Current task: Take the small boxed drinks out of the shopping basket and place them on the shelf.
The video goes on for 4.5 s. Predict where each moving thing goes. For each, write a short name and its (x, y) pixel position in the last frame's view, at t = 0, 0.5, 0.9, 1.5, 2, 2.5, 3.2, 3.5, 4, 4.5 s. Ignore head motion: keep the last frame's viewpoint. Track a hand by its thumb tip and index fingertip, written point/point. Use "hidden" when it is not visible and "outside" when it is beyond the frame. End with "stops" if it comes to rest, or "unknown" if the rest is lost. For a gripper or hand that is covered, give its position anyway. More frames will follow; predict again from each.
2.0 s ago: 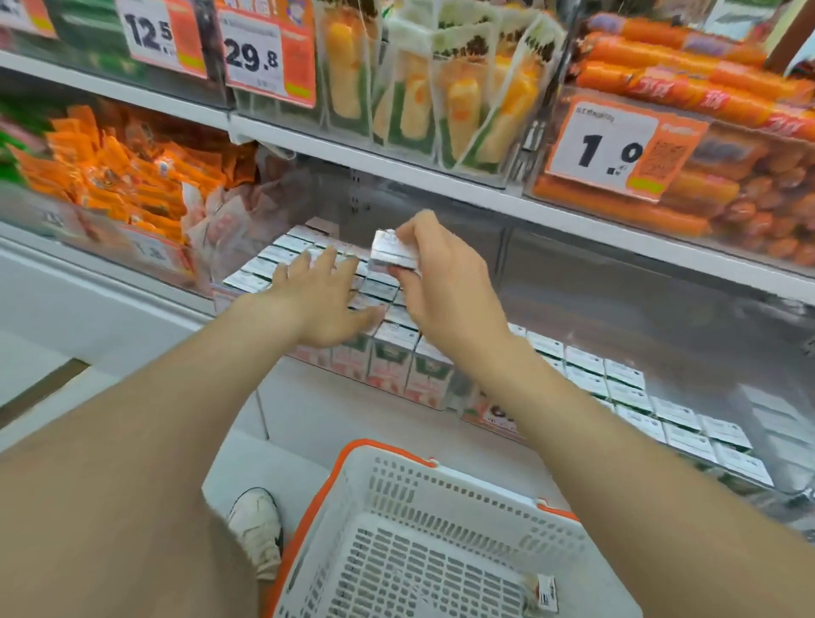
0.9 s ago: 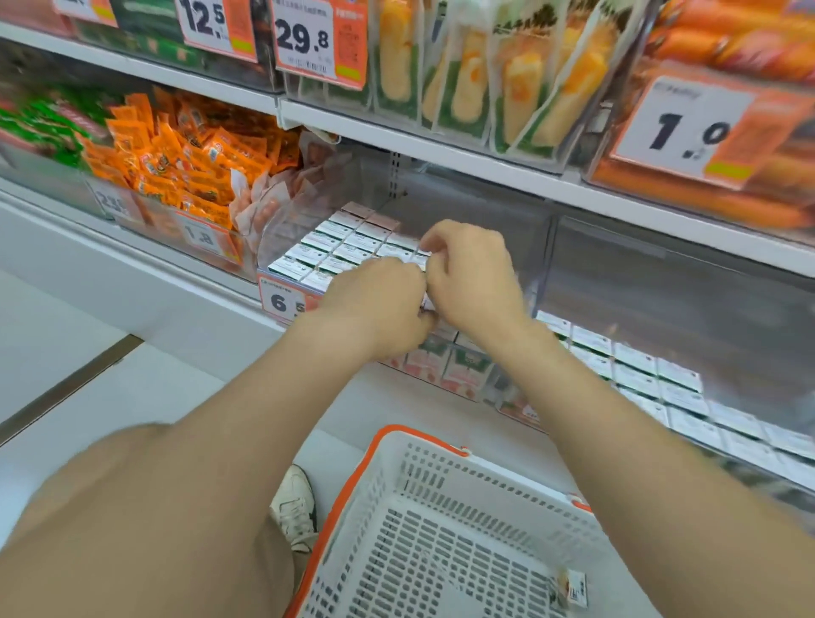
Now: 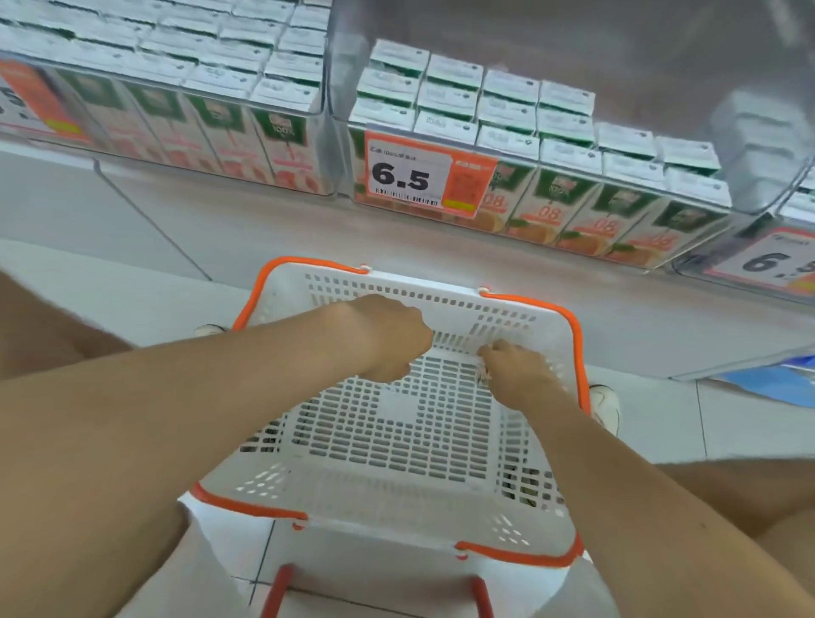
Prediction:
small green and orange juice carton: (485, 373) (456, 369) (427, 338) (560, 43) (745, 1) (611, 115) (627, 81) stops
clear plastic bin of orange juice cartons: (541, 134) (541, 134) (541, 134) (541, 134) (541, 134) (541, 134) (556, 102) (561, 73) stops
left hand: (406, 356)/(398, 353) (391, 341)/(400, 339) (410, 387)/(434, 308) outside (566, 122)/(556, 119) (521, 161)/(502, 142) (502, 144)/(518, 138) (504, 102)/(515, 98) (584, 185)/(606, 155) outside
right hand: (495, 372)/(485, 353) (451, 395)/(456, 357) (438, 304)/(455, 312) (593, 22)/outside (753, 20)/outside (637, 111)/(619, 98) (600, 201)/(608, 173) (600, 131)/(606, 101) (745, 99)/(722, 87) outside

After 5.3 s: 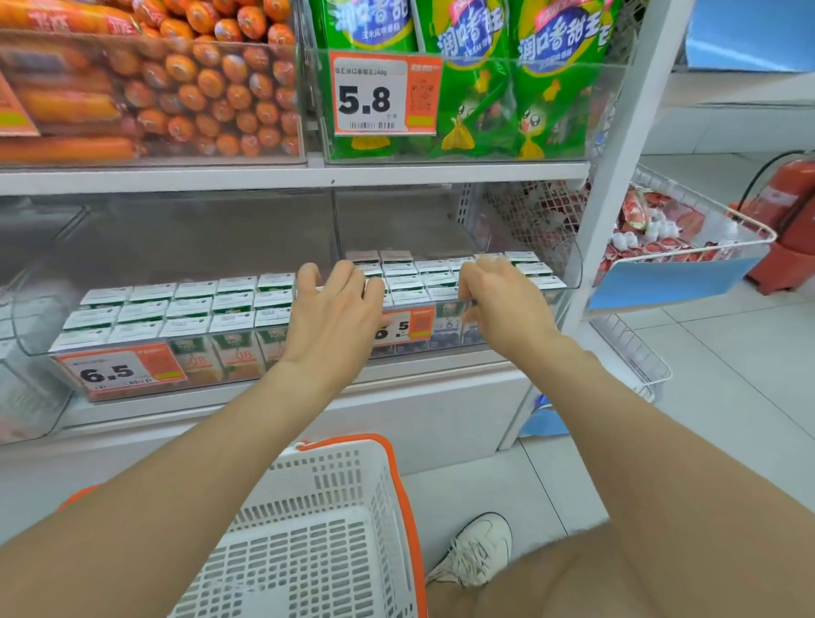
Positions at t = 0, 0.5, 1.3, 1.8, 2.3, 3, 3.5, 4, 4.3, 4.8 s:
clear plastic bin of pink drink cartons: (23, 357) (23, 357) outside outside outside outside stops
left hand: (381, 313)/(357, 309) (279, 326)/(285, 314) outside outside outside (33, 337)/(11, 307) (148, 313)/(130, 279) (200, 333)/(182, 301) (168, 338)/(113, 287) (157, 347)/(107, 282)
right hand: (493, 315)/(474, 300) (353, 317)/(346, 301) outside outside outside (240, 274)/(267, 279) (236, 270)/(266, 239) (256, 295)/(276, 276) (197, 297)/(221, 272) (168, 301)/(227, 293)

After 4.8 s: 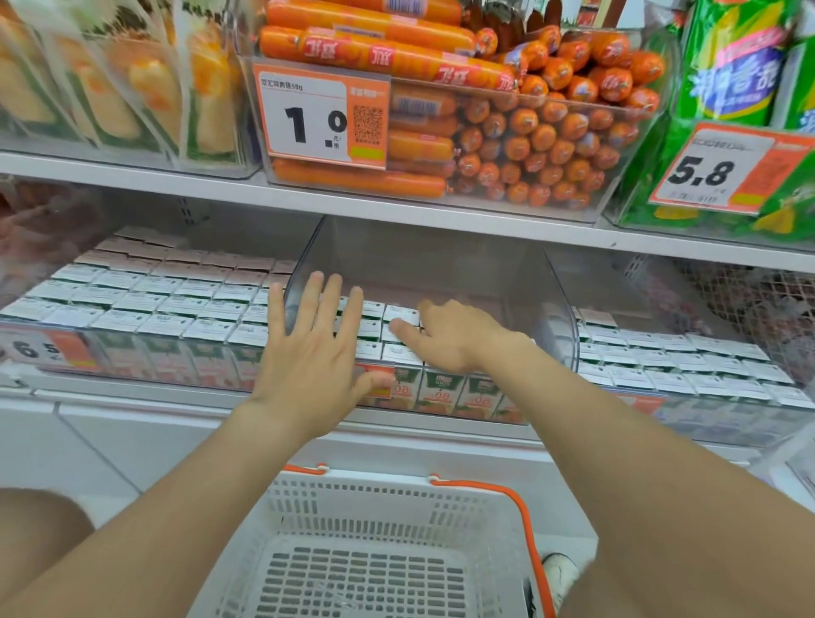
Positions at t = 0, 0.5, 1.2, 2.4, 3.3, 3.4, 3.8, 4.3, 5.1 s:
left hand: (392, 370)/(348, 294) (355, 366)/(282, 275) (437, 376)/(428, 354) (603, 386)/(573, 308) (670, 397)/(648, 354) (687, 395)/(647, 351) (694, 393)/(665, 345) (668, 394)/(628, 375) (206, 346)/(195, 291)
right hand: (394, 322)/(425, 317) (315, 311)/(335, 306) (516, 305)/(488, 322) (576, 311)/(555, 305) (650, 335)/(655, 356) (686, 323)/(677, 343) (691, 334)/(686, 350) (686, 313)/(670, 314) (200, 302)/(207, 274)

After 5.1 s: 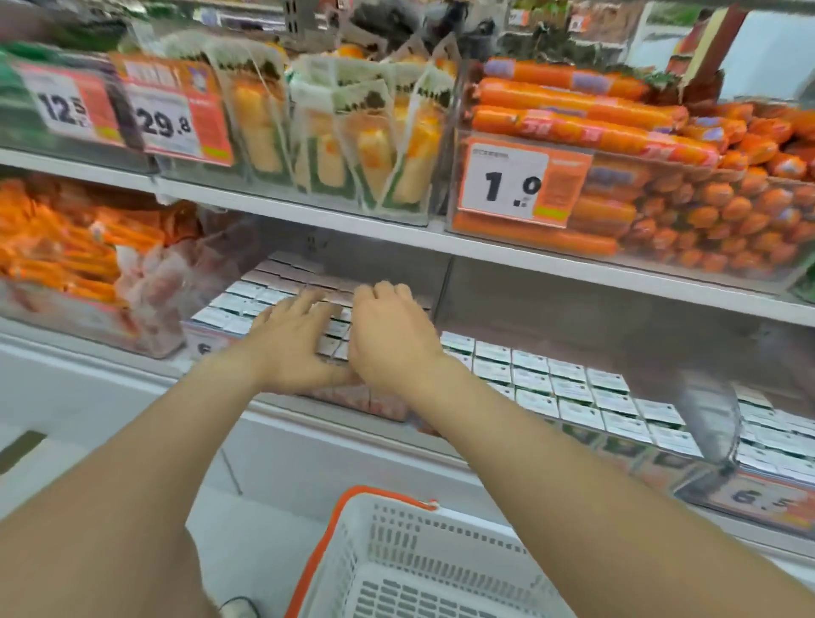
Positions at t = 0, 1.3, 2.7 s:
left hand: (366, 371)/(343, 317) (300, 365)/(270, 294) (303, 334)/(283, 302)
right hand: (359, 330)/(364, 304) (283, 294)/(300, 267) (314, 296)/(336, 283)

